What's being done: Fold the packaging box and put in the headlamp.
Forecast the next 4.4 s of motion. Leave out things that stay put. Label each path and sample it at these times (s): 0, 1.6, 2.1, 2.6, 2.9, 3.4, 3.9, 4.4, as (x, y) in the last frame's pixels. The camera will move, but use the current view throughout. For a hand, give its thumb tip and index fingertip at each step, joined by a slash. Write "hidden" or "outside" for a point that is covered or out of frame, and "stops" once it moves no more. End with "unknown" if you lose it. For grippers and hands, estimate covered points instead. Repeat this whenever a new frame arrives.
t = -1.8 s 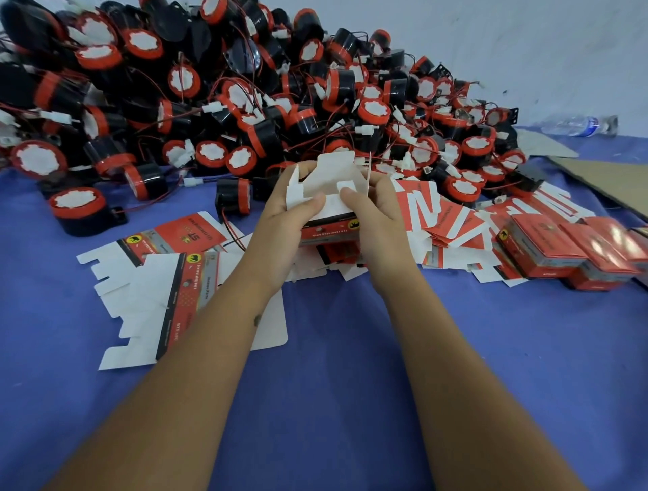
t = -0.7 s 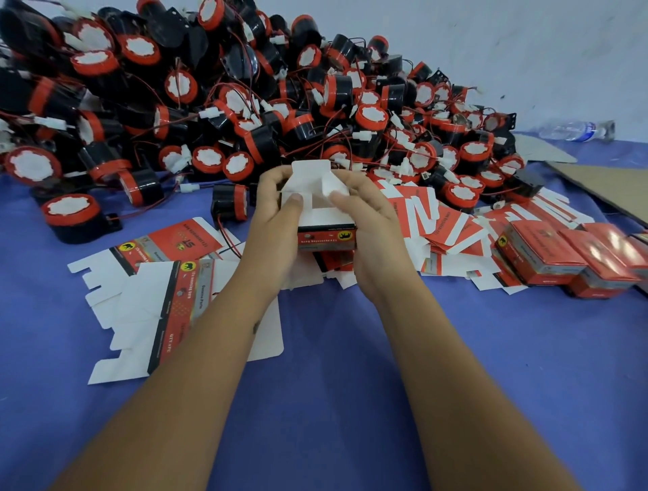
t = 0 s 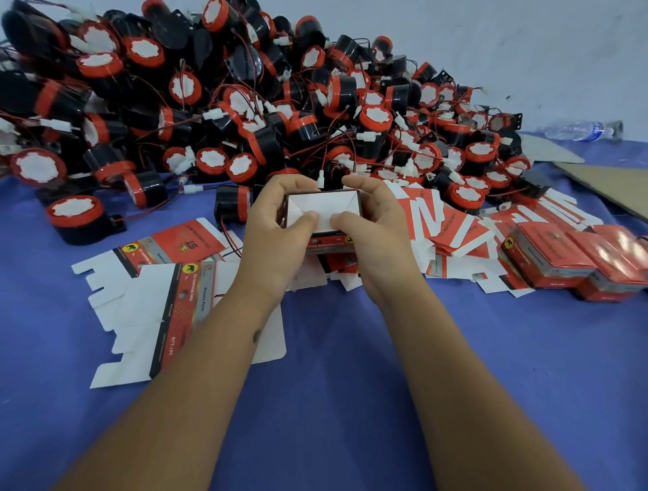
red and white packaging box: (323, 218) hidden hidden (296, 191) (291, 200) (295, 192) (307, 205) (316, 217)
black and red headlamp: (233, 203) (233, 203) (293, 169) (342, 165) (312, 195) (294, 208) (298, 208) (310, 221)
right hand: (335, 220)/(339, 180) (248, 202)/(265, 191) (291, 142)/(308, 159) (341, 186)/(355, 134) (318, 222)/(314, 177) (320, 219)/(314, 207) (365, 181)/(341, 169) (334, 199)/(341, 178)

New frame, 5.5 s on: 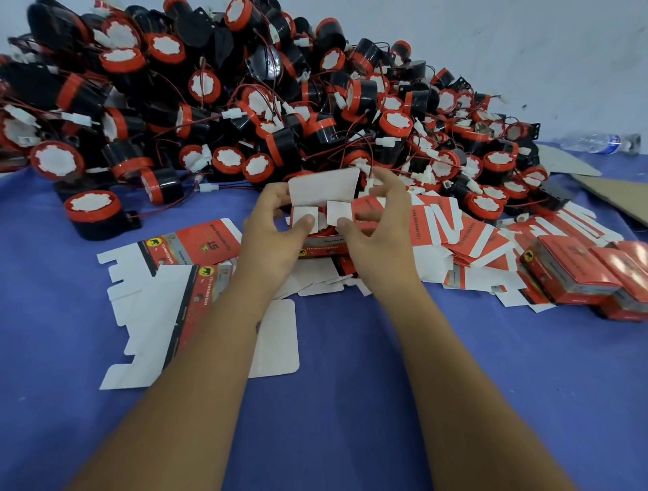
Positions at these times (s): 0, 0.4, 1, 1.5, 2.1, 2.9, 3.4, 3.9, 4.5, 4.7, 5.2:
red and white packaging box: (323, 220) (319, 231) (320, 231) (323, 231) (325, 233) (553, 238) (546, 253) stops
red and white packaging box: hidden hidden hidden hidden hidden (368, 234) (372, 217) (304, 185) (331, 207) (359, 226) (338, 198)
left hand: (310, 215)/(303, 191) (286, 223)/(302, 206) (309, 226)/(311, 205) (312, 223)/(314, 211) (315, 236)/(310, 223) (381, 278)/(360, 209) (354, 252)/(354, 216) (262, 177)/(281, 168) (305, 184)/(288, 141) (364, 269)/(336, 166) (343, 219)/(332, 176)
right hand: (343, 218)/(366, 173) (353, 223)/(327, 213) (340, 228)/(327, 206) (345, 221)/(338, 212) (349, 231)/(338, 231) (517, 240)/(562, 239) (409, 209)/(430, 180) (340, 232)/(351, 183) (366, 215)/(358, 221) (404, 207)/(387, 225) (382, 196)/(383, 160)

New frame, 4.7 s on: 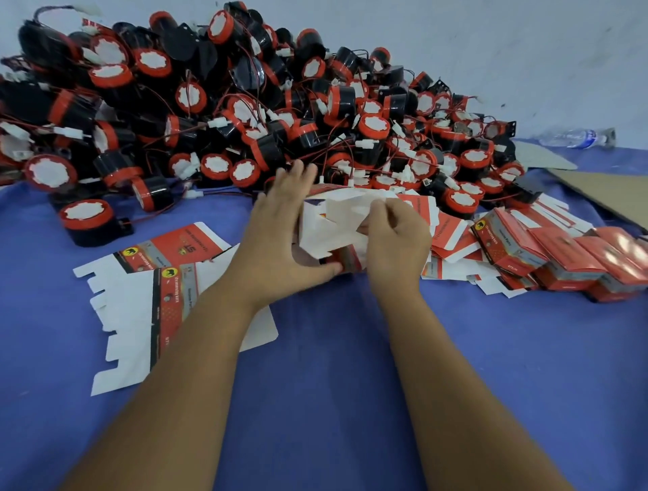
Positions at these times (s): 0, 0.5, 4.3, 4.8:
red and white packaging box: (337, 223) (315, 197) hidden (182, 180)
left hand: (343, 263)/(313, 168) (321, 216)/(309, 178) unknown
right hand: (379, 205)/(365, 222) (355, 194)/(357, 161) unknown

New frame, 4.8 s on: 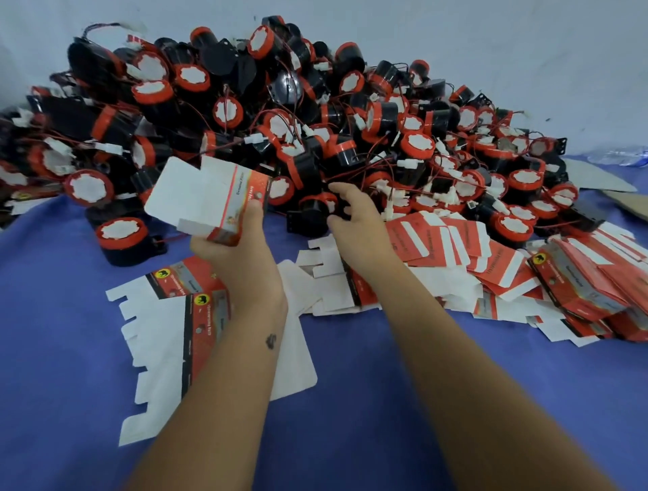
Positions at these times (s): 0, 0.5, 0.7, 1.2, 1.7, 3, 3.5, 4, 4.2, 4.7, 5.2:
red and white packaging box: (218, 200) (239, 197) (249, 189) (325, 217) (340, 234) (348, 242) (345, 243) (343, 251) (347, 257) (349, 264) (348, 265)
black and red headlamp: (314, 215) (313, 205) (403, 180) (396, 243) (366, 228) (330, 244) (330, 249) (331, 251) hidden hidden hidden
left hand: (252, 203)/(218, 218) (258, 202)/(240, 203) (272, 201)/(250, 202) (342, 247)/(306, 220) (365, 268)/(342, 225) (339, 238)/(341, 213) (337, 241)/(336, 220) (315, 232)/(334, 222) (327, 245)/(332, 224) (331, 257)/(340, 241) (334, 251)/(337, 230)
right hand: (333, 217)/(329, 183) (305, 222)/(315, 195) (383, 187)/(413, 165) (384, 258)/(391, 224) (351, 244)/(372, 207) (377, 219)/(368, 211) (372, 243)/(374, 244) (367, 243)/(361, 214) (366, 247)/(392, 192) (362, 259)/(355, 244) (359, 248)/(355, 238)

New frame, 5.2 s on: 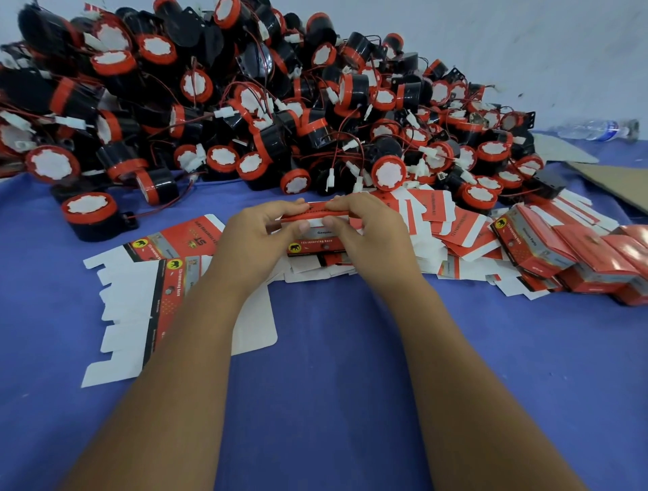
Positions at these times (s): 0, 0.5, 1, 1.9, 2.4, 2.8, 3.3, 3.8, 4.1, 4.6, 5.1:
red and white packaging box: (316, 229) (321, 229) (321, 226) (321, 216) (468, 185) (492, 202) (497, 207) stops
red and white packaging box: (339, 230) (339, 230) (339, 230) (339, 230) (339, 230) (340, 220) (320, 214) (332, 179) (323, 183) (316, 177) (292, 177)
left hand: (305, 219)/(308, 200) (306, 221)/(309, 213) (304, 229)/(301, 206) (303, 222)/(318, 211) (316, 224)/(326, 218) (326, 242)/(322, 218) (297, 238)/(289, 209) (260, 185)/(270, 171) (272, 187)/(262, 153) (288, 185)/(253, 134) (266, 158)/(247, 135)
right hand: (329, 216)/(326, 207) (339, 219)/(332, 210) (348, 225)/(333, 205) (326, 233)/(328, 225) (444, 193)/(478, 191) (471, 222)/(500, 210) (307, 233)/(315, 211) (349, 211)/(335, 197) (388, 185)/(374, 178) (344, 185)/(367, 151) (319, 196)/(334, 173)

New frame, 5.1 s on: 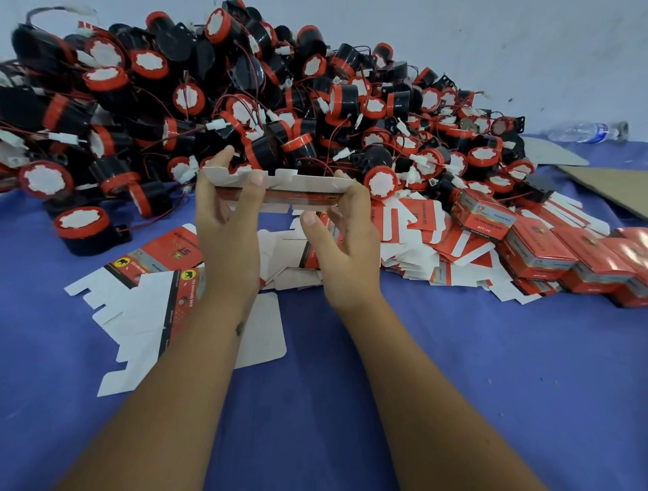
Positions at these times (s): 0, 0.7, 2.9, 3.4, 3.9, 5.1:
red and white packaging box: (280, 189) (321, 197) hidden (308, 212) (311, 218) (310, 221)
left hand: (254, 171)/(236, 149) (305, 196)/(288, 162) unknown
right hand: (307, 207)/(323, 184) (330, 196)/(354, 198) unknown

